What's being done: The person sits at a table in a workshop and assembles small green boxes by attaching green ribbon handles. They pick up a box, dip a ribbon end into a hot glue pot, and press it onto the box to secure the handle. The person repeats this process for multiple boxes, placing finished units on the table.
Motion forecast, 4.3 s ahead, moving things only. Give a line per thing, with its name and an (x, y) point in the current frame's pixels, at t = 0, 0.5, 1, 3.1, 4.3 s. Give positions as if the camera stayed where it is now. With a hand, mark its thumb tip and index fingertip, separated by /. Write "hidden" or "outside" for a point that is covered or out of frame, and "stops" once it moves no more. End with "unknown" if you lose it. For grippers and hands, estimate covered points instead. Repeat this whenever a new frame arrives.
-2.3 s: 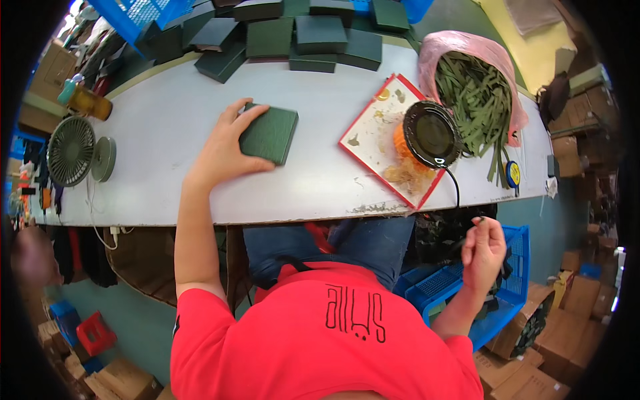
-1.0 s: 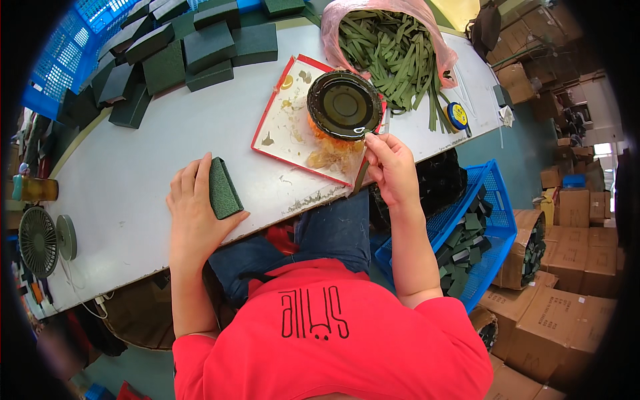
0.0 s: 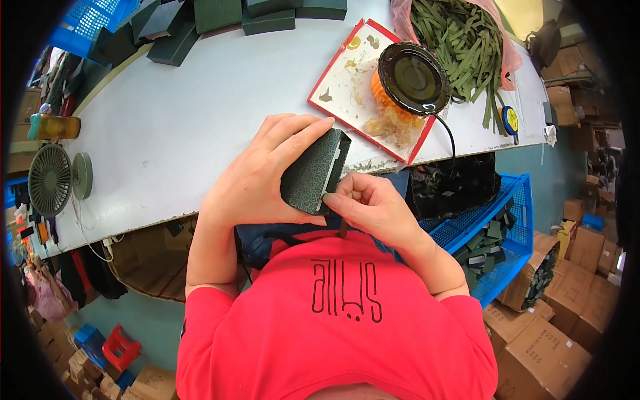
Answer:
dark green box: (315, 172) (323, 185) (312, 158) (304, 174) (320, 196)
green ribbon: (343, 224) (332, 228) (337, 182) (370, 172) (337, 216)
left hand: (316, 211)/(333, 121) (317, 211)/(340, 145) (322, 196)/(320, 109) (311, 214)/(311, 131) (318, 226)/(339, 155)
right hand: (327, 199)/(336, 207) (326, 206)/(338, 216) (334, 211)/(317, 221) (426, 117)/(420, 128) (339, 177)/(350, 191)

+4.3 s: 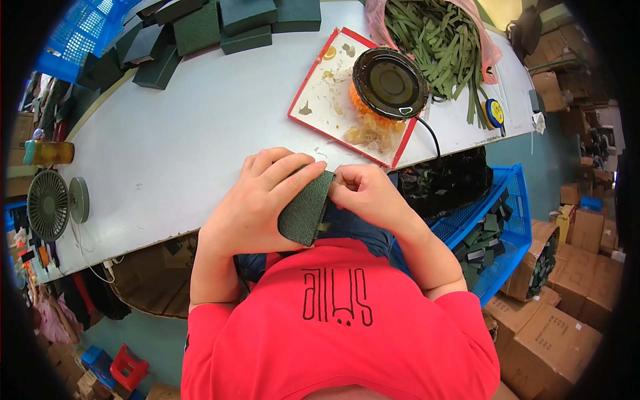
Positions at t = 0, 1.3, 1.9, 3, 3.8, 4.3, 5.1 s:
dark green box: (305, 208) (207, 163) (214, 154) (317, 245) (273, 163) (273, 162) (295, 178)
green ribbon: (324, 226) (244, 112) (183, 138) (300, 245) (267, 173) (266, 145) (280, 197)
green ribbon: hidden hidden (449, 113) (349, 201) (384, 165) (382, 163) (325, 196)
left hand: (307, 237)/(320, 166) (220, 172)/(198, 133) (195, 161)/(184, 173) (303, 297)/(351, 199) (275, 193)/(266, 146) (278, 192)/(257, 178) (303, 214)/(262, 190)
right hand: (324, 187)/(336, 200) (460, 118)/(462, 113) (450, 124)/(451, 123) (358, 203)/(352, 199) (411, 124)/(404, 134) (403, 119)/(404, 132) (329, 195)/(334, 204)

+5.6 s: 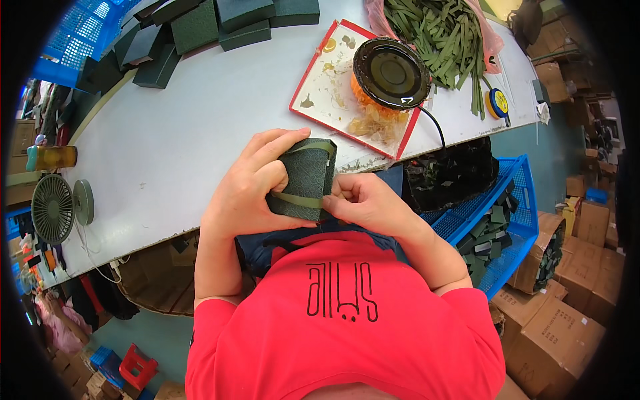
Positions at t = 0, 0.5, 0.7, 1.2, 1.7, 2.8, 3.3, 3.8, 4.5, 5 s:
dark green box: (304, 180) (291, 162) (300, 162) (272, 168) (271, 169) (288, 170) (302, 187) (303, 196) (308, 194) (296, 181)
green ribbon: (288, 198) (279, 187) (288, 189) (259, 192) (261, 190) (278, 193) (287, 208) (288, 217) (292, 215) (285, 204)
green ribbon: (331, 200) (330, 182) (336, 183) (363, 167) (358, 168) (361, 185) (352, 219) (354, 225) (339, 214) (349, 206)
left hand: (308, 215)/(268, 188) (301, 197)/(258, 181) (309, 197)/(265, 180) (285, 204)/(239, 190) (282, 206)/(240, 189) (298, 207)/(257, 190) (307, 221)/(264, 196) (302, 225)/(269, 200) (304, 220)/(271, 200) (304, 212)/(266, 191)
right hand: (322, 201)/(339, 211) (349, 181)/(345, 189) (330, 205)/(316, 214) (408, 149)/(389, 138) (430, 134)/(417, 130) (403, 125)/(394, 138) (338, 169)/(338, 183) (330, 177)/(343, 193) (335, 170)/(335, 185) (353, 180)/(350, 182)

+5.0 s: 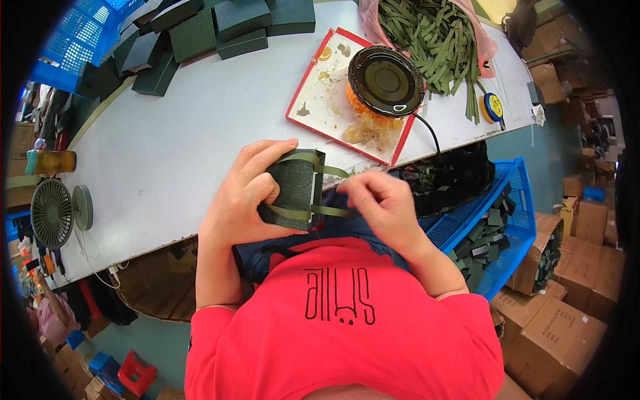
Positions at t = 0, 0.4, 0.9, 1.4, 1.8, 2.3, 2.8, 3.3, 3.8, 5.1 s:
dark green box: (293, 189) (257, 177) (142, 204) (136, 206) stops
dark green box: (144, 53) (144, 53) (144, 53) (144, 53) (162, 64) (188, 84) (189, 105) (256, 145) (235, 137) (267, 155)
dark green box: (155, 76) (155, 76) (155, 76) (155, 76) (187, 84) (196, 133) (196, 150) (171, 139) stops
green ribbon: (282, 211) (253, 199) (166, 187) (119, 179) stops
green ribbon: (345, 212) (349, 167) (152, 141) (147, 144) stops
green ribbon: hidden hidden hidden hidden hidden hidden hidden hidden (469, 119) (401, 145)
left hand: (301, 219)/(263, 198) (272, 210)/(234, 191) (146, 189)/(121, 176) (170, 62)/(142, 45) (196, 90)/(171, 63) (207, 93)/(172, 86) (200, 145)/(176, 86) (219, 168)/(230, 139) (240, 169)/(253, 125) (265, 192)/(264, 132)
right hand: (349, 187)/(346, 189) (393, 161)/(383, 167) (473, 131)/(466, 130) (461, 116)/(468, 109) (447, 121)/(448, 112) (451, 115)/(449, 111) (452, 112)/(454, 110) (444, 108)/(442, 103) (505, 93)/(503, 82) (413, 124)/(406, 133)

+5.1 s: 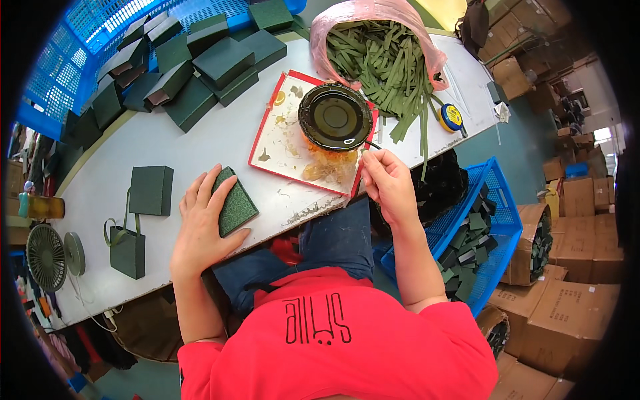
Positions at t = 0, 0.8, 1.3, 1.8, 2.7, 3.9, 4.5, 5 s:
dark green box: (233, 202) (235, 198) (255, 222) (261, 227) (258, 214) (247, 225) (247, 226) (253, 231)
green ribbon: (358, 175) (354, 184) (301, 233) (290, 247) (292, 227) (313, 206) (310, 210) (311, 243)
left hand: (239, 234)/(231, 180) (245, 222)/(230, 177) (269, 255)/(259, 185) (270, 258)/(270, 190) (271, 245)/(260, 182) (257, 256)/(246, 201) (256, 257)/(246, 202) (265, 260)/(255, 197)
right hand: (367, 154)/(362, 163) (362, 153)/(358, 163) (303, 235)/(308, 240) (288, 244)/(300, 251) (297, 254)/(292, 266) (362, 157)/(354, 161) (354, 150)/(353, 162) (317, 202)/(316, 207)

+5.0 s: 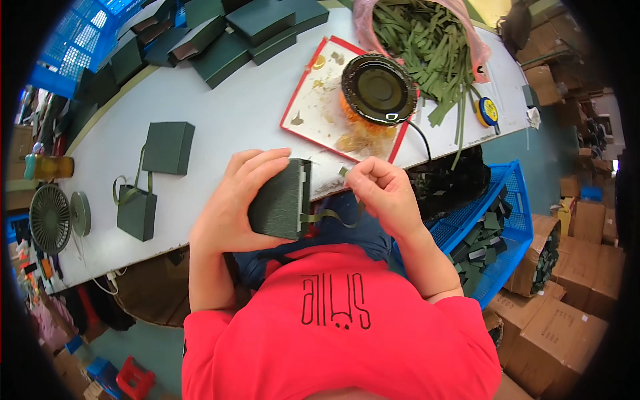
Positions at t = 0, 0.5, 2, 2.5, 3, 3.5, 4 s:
dark green box: (280, 199) (289, 205) (228, 173) (182, 159) (222, 177) (226, 179) (232, 178)
green ribbon: (340, 218) (335, 228) (233, 101) (143, 120) (210, 130) (215, 145) (217, 143)
green ribbon: (460, 135) (460, 135) (460, 135) (462, 138) (411, 154) (380, 165) (376, 166)
left hand: (286, 231)/(287, 162) (290, 235)/(300, 167) (203, 167)/(197, 147) (196, 172)/(182, 185) (240, 199)/(222, 147) (235, 206)/(227, 153) (243, 205)/(236, 154)
right hand: (352, 175)/(349, 180) (317, 183)/(324, 193) (477, 164)/(481, 158) (456, 164)/(460, 159) (408, 159)/(405, 152) (397, 135)/(389, 139) (393, 125)/(388, 135)

